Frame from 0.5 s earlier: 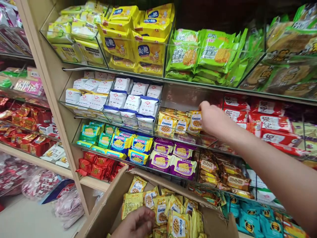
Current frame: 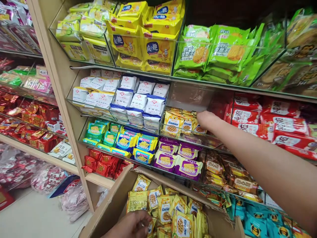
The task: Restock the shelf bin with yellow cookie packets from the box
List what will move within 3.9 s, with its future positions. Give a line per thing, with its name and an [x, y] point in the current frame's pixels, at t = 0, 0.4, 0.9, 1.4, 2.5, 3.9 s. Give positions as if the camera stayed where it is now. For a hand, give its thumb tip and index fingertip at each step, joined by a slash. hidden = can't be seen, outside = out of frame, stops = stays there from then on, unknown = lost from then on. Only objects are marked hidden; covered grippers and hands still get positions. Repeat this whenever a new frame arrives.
yellow cookie packet: hidden hidden hidden hidden [179, 220] [189, 123]
yellow cookie packet: hidden hidden hidden hidden outside [161, 218]
left hand: [148, 233]/[150, 228] [140, 233]/[148, 226] [137, 228]/[149, 215] outside/[147, 226] [172, 223]/[173, 215] [157, 224]/[159, 203]
right hand: [202, 123]/[199, 120] [202, 127]/[199, 122] [204, 127]/[200, 125] [200, 120]/[199, 123] [186, 213]/[189, 215] [190, 124]/[191, 117]

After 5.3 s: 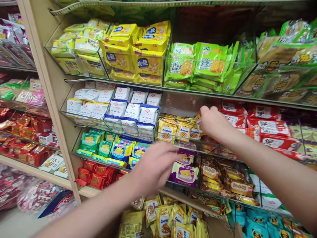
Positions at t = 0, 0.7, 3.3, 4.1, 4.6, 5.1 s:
yellow cookie packet: hidden hidden hidden hidden [179, 220] [191, 226]
left hand: [174, 162]/[183, 158] [182, 130]/[182, 124] unknown

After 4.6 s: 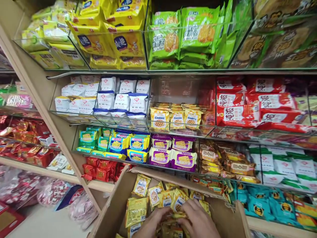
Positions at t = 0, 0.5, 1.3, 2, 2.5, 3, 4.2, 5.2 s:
yellow cookie packet: [179, 204] [189, 208] [194, 170] [190, 119] [192, 119] [192, 119] hidden hidden
yellow cookie packet: hidden hidden hidden hidden hidden [176, 225] [178, 200] [186, 119]
left hand: outside/[172, 209] [185, 214]/[176, 183] [154, 208]/[152, 184] unknown
right hand: [184, 217]/[179, 214] [196, 190]/[196, 193] [195, 177]/[188, 166] [194, 113]/[191, 112] [187, 111]/[189, 108] [180, 231]/[177, 211] [186, 208]/[185, 198] [175, 124]/[182, 109]

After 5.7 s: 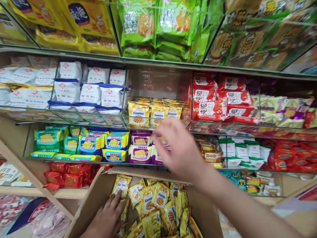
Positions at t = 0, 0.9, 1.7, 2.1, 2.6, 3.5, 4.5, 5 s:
yellow cookie packet: [123, 214] [156, 209] [156, 194] [171, 143] [168, 113] hidden hidden hidden
left hand: [118, 220]/[126, 200] [157, 201]/[153, 179] [156, 189]/[148, 166] [145, 194]/[142, 170] [149, 213]/[152, 200] unknown
right hand: [156, 137]/[154, 135] [169, 198]/[166, 200] [174, 209]/[173, 191] [183, 152]/[189, 126] [173, 110]/[171, 106] [170, 124]/[170, 113] [165, 105]/[170, 103] unknown

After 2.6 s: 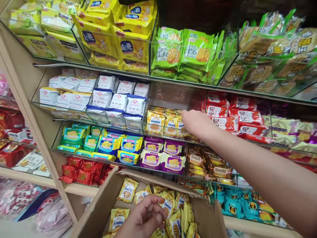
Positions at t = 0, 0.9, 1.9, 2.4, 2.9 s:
right hand: [188, 122]/[185, 118] [182, 134]/[182, 124] [183, 117]/[186, 116] unknown

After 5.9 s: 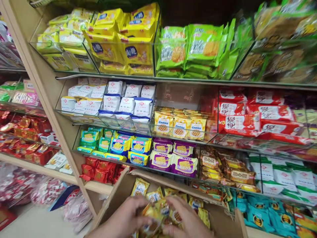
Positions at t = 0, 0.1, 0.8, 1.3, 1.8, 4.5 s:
yellow cookie packet: [156, 216] [166, 205] [181, 185] [184, 127] stops
left hand: [153, 223]/[154, 215] [166, 205]/[166, 192] [165, 200]/[167, 188] unknown
right hand: [166, 227]/[162, 200] [167, 213]/[165, 198] [188, 188]/[185, 175] [187, 127]/[186, 119] [192, 122]/[193, 117] unknown

